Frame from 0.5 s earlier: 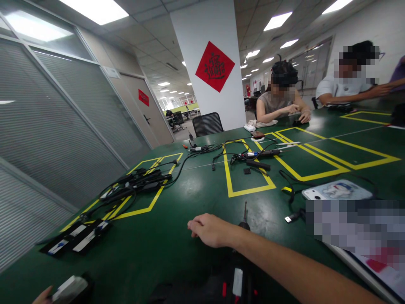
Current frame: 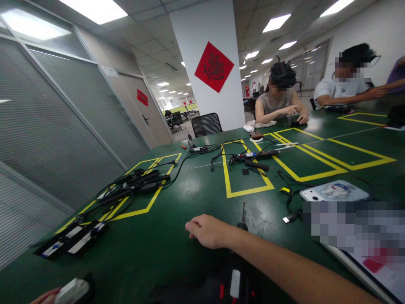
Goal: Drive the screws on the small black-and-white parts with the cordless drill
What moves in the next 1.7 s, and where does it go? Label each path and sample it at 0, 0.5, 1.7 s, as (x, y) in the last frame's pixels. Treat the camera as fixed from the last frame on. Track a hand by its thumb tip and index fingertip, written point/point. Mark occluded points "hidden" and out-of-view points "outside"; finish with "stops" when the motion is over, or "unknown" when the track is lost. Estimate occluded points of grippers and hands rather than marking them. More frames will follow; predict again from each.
small black-and-white part: hidden (140, 242) (215, 196)
right hand: (188, 225)/(189, 237) (188, 228)/(187, 234) (217, 203)/(215, 191)

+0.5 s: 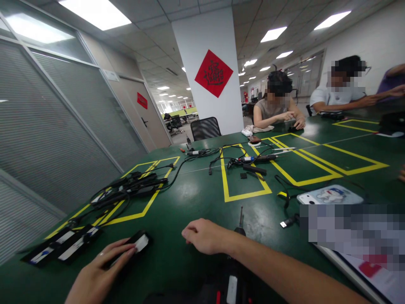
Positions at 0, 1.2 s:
small black-and-white part: (135, 247) (212, 200)
left hand: (128, 254)/(134, 247) (213, 203)/(214, 194)
right hand: (185, 233)/(184, 239) (215, 207)/(213, 194)

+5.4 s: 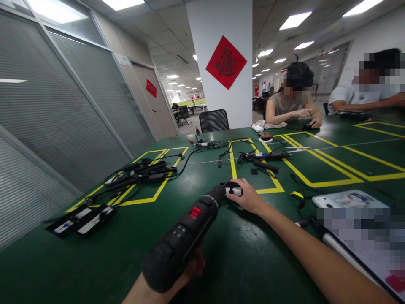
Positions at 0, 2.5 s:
left hand: (200, 260)/(203, 247) (191, 261)/(200, 245)

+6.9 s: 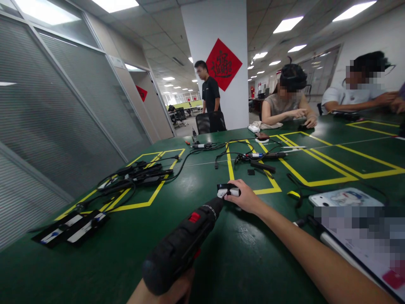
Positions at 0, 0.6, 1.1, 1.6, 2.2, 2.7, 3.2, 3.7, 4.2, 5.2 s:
left hand: (193, 254)/(203, 239) (192, 263)/(201, 256) (191, 266)/(201, 263) (191, 261)/(202, 246) (192, 266)/(203, 259) (194, 247)/(206, 230) (187, 265)/(197, 259) (193, 263)/(205, 258) (186, 267)/(197, 256) (190, 266)/(199, 257)

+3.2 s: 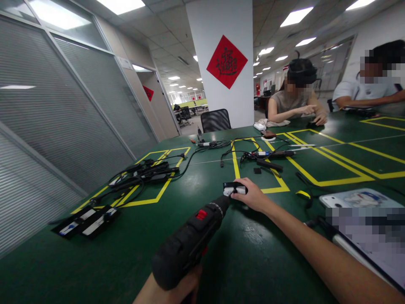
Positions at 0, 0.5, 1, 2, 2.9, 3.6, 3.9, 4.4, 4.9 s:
left hand: (195, 261)/(205, 256) (201, 259)/(212, 256) (194, 263)/(204, 253) (197, 263)/(206, 254) (198, 262)/(204, 267) (198, 268)/(208, 260) (198, 267)/(207, 264) (197, 264)/(206, 258) (197, 265)/(207, 255)

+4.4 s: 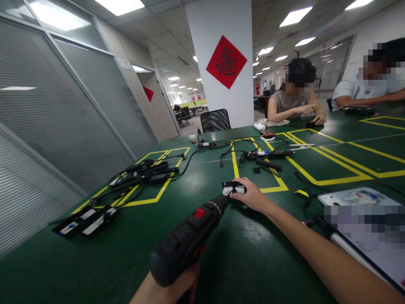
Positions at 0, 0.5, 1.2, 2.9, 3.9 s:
left hand: (195, 263)/(204, 256) (196, 263)/(206, 254) (195, 261)/(204, 254) (197, 271)/(206, 266) (196, 269)/(207, 263)

